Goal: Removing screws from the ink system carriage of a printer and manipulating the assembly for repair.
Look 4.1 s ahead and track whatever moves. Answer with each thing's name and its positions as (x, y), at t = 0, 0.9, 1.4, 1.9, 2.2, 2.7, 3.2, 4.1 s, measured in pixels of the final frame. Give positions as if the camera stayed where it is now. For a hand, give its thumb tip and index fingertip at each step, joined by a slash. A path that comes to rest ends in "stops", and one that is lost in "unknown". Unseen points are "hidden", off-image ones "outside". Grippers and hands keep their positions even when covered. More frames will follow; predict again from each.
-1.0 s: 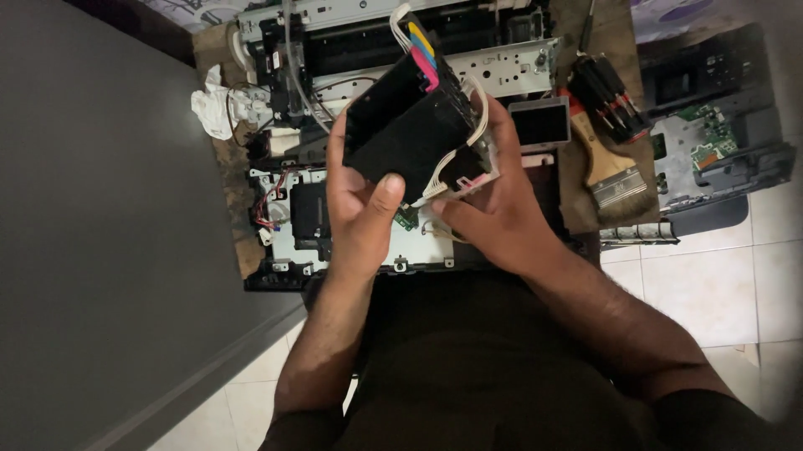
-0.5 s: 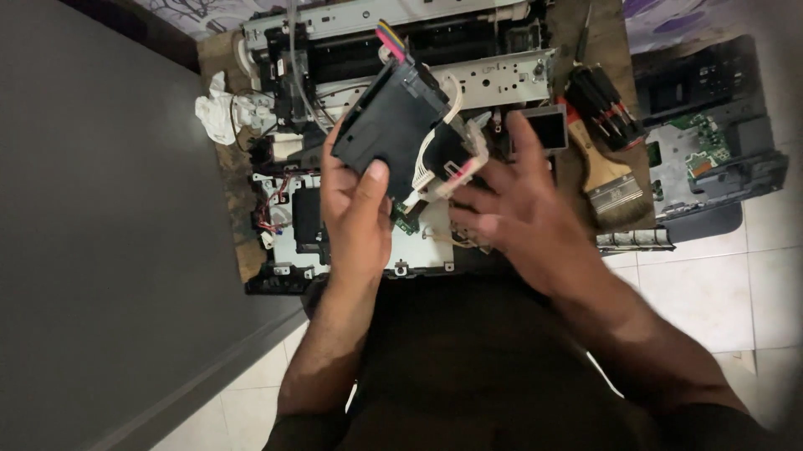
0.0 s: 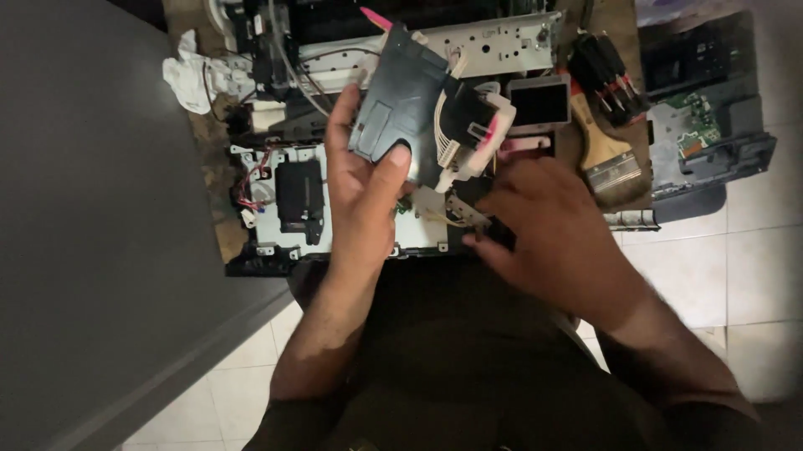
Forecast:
black ink carriage assembly: (424, 110) (415, 91) (421, 94) (423, 100) (422, 100) (427, 101) (431, 102) (440, 104)
small circuit board with yellow wires: (467, 214) (510, 153) (492, 156) (480, 162) (477, 160) (479, 163) (483, 161) (492, 167)
left hand: (400, 153)/(355, 90) (393, 134)/(392, 105) (402, 139)/(401, 108) (406, 140)/(411, 111) (404, 141)/(408, 111) (412, 143)/(412, 117) (412, 143)/(413, 119) (424, 148)/(378, 110)
right hand: (473, 237)/(482, 211) (502, 169)/(514, 164) (478, 169)/(501, 156) (481, 151)/(493, 149) (484, 154)/(492, 151) (478, 158)/(487, 148) (485, 157)/(490, 150) (485, 167)/(497, 160)

